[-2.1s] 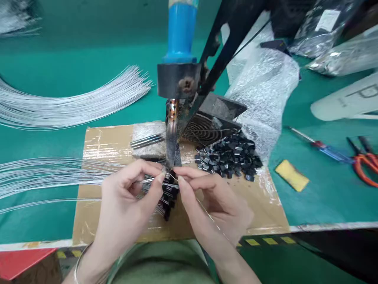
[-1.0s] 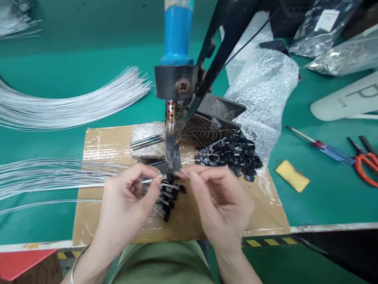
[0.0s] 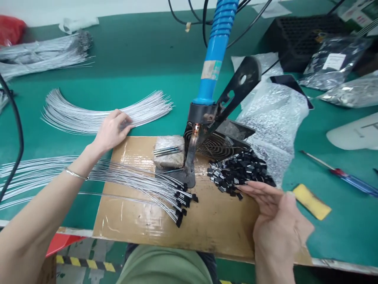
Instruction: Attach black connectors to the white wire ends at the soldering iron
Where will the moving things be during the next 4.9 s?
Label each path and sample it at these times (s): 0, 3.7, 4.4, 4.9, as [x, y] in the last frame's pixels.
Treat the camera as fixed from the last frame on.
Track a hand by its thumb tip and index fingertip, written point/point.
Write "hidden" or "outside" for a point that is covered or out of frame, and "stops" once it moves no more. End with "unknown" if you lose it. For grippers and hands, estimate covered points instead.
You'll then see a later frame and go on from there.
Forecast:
thin silver solder wire: [269, 194] [227, 223] [220, 222] [215, 222]
pair of white wires: hidden [90, 190] [100, 189] [105, 190]
left hand: [134, 126]/[132, 125] [176, 203]/[175, 211] [176, 205]/[173, 209] [179, 204]/[175, 211]

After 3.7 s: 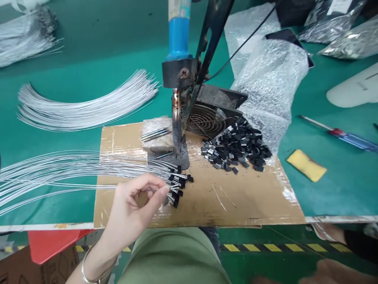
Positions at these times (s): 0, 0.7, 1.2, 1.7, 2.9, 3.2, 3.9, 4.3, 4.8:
thin silver solder wire: [219, 198] [212, 199] [207, 199] [209, 201] [207, 199] [210, 201] [210, 202] [210, 199] [211, 196]
pair of white wires: [68, 187] [82, 185] [85, 185] [87, 185] [89, 184] [89, 185] [89, 188] [90, 188] [92, 185]

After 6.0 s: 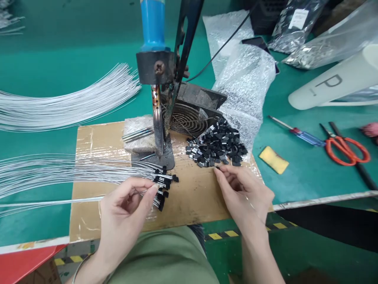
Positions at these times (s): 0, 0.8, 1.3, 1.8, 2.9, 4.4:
thin silver solder wire: [245, 196] [210, 200] [205, 198] [197, 202] [201, 227] [196, 192]
pair of white wires: [62, 202] [63, 199] [66, 194] [67, 191] [65, 185] [65, 167]
small black connector: [216, 166] [177, 184] [168, 181] [161, 181] [158, 172] [159, 157]
left hand: [154, 188]/[154, 190] [152, 184]/[150, 189] [157, 186]/[156, 191] [159, 185]/[159, 192] [156, 177]/[155, 183] [154, 162]/[155, 165]
right hand: [217, 169]/[217, 170] [179, 184]/[177, 185] [171, 180]/[170, 180] [166, 180]/[165, 184] [171, 201]/[179, 213] [172, 169]/[178, 179]

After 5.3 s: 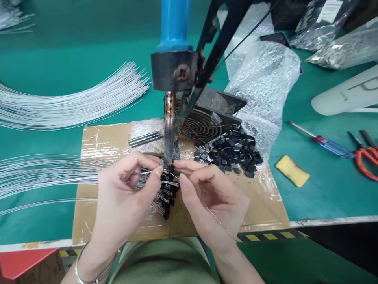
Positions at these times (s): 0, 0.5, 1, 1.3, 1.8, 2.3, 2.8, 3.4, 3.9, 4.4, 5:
thin silver solder wire: [208, 209] [207, 210] [208, 212] [208, 214] [207, 214] [206, 215] [206, 220] [204, 223] [202, 221] [200, 220] [199, 218]
pair of white wires: [65, 175] [64, 175] [62, 177] [62, 177] [60, 178] [59, 178] [62, 177] [61, 177] [59, 177] stops
right hand: [181, 180]/[187, 193] [181, 179]/[186, 191] [179, 180]/[183, 191] [179, 179]/[182, 189] [179, 180]/[182, 189] [178, 180]/[179, 188] [177, 181]/[180, 191] [175, 181]/[178, 189] [175, 180]/[177, 187] [176, 180]/[176, 186] [175, 181]/[173, 186]

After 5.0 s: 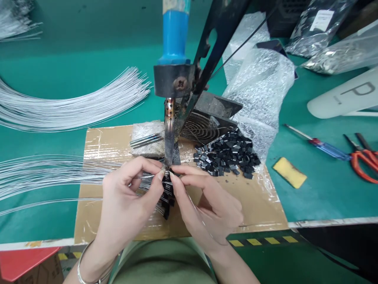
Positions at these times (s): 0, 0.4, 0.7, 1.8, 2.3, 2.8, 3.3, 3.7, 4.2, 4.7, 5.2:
thin silver solder wire: [198, 216] [239, 190] [258, 177] [247, 182] [242, 182] [228, 183] [202, 224] [208, 218] [202, 223] [206, 195] [204, 212]
small black connector: [167, 170] [167, 174] [163, 176] hidden hidden hidden hidden hidden hidden hidden hidden
pair of white wires: hidden hidden hidden hidden [65, 117] [24, 174] [57, 183] [62, 183] [69, 189] [71, 193] [72, 193]
left hand: [162, 174]/[165, 180] [161, 175]/[162, 180] [156, 178]/[155, 183] [106, 113]/[106, 115] [92, 109]/[90, 112] [70, 180]/[60, 186] [111, 200]/[107, 213] [116, 202]/[112, 218] [157, 218]/[167, 214] [162, 196]/[157, 202] [162, 195]/[157, 201]
right hand: [175, 181]/[174, 185] [200, 172]/[199, 175] [294, 174]/[241, 162] [266, 175]/[231, 177] [257, 174]/[229, 178] [213, 189]/[206, 201] [165, 214]/[170, 222] [171, 211]/[179, 217] [169, 208]/[175, 222] [219, 183]/[184, 193] [177, 193]/[165, 197]

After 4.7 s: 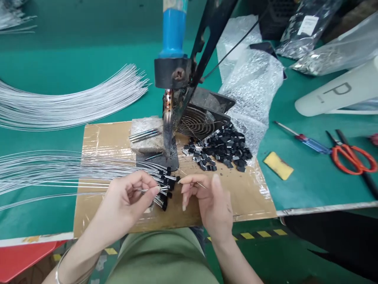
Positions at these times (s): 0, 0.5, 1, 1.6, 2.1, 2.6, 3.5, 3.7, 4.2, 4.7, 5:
thin silver solder wire: [201, 185] [199, 201] [197, 200] [198, 196] [197, 195] [197, 196] [197, 195] [197, 195] [198, 197] [201, 194] [201, 195]
pair of white wires: [71, 185] [73, 184] [72, 186] [74, 184] [73, 185] [72, 192] stops
left hand: [160, 188]/[155, 195] [161, 186]/[156, 193] [160, 186]/[156, 194] [161, 190]/[158, 200] [160, 188]/[160, 195] stops
right hand: [213, 174]/[181, 184] [174, 184]/[163, 188] [167, 188]/[163, 188] [170, 189]/[168, 195] [172, 187]/[168, 191] [173, 185]/[168, 188] [175, 184]/[168, 184] [175, 184]/[168, 183] [172, 185]/[168, 189] [174, 188]/[172, 194] [174, 187]/[171, 193]

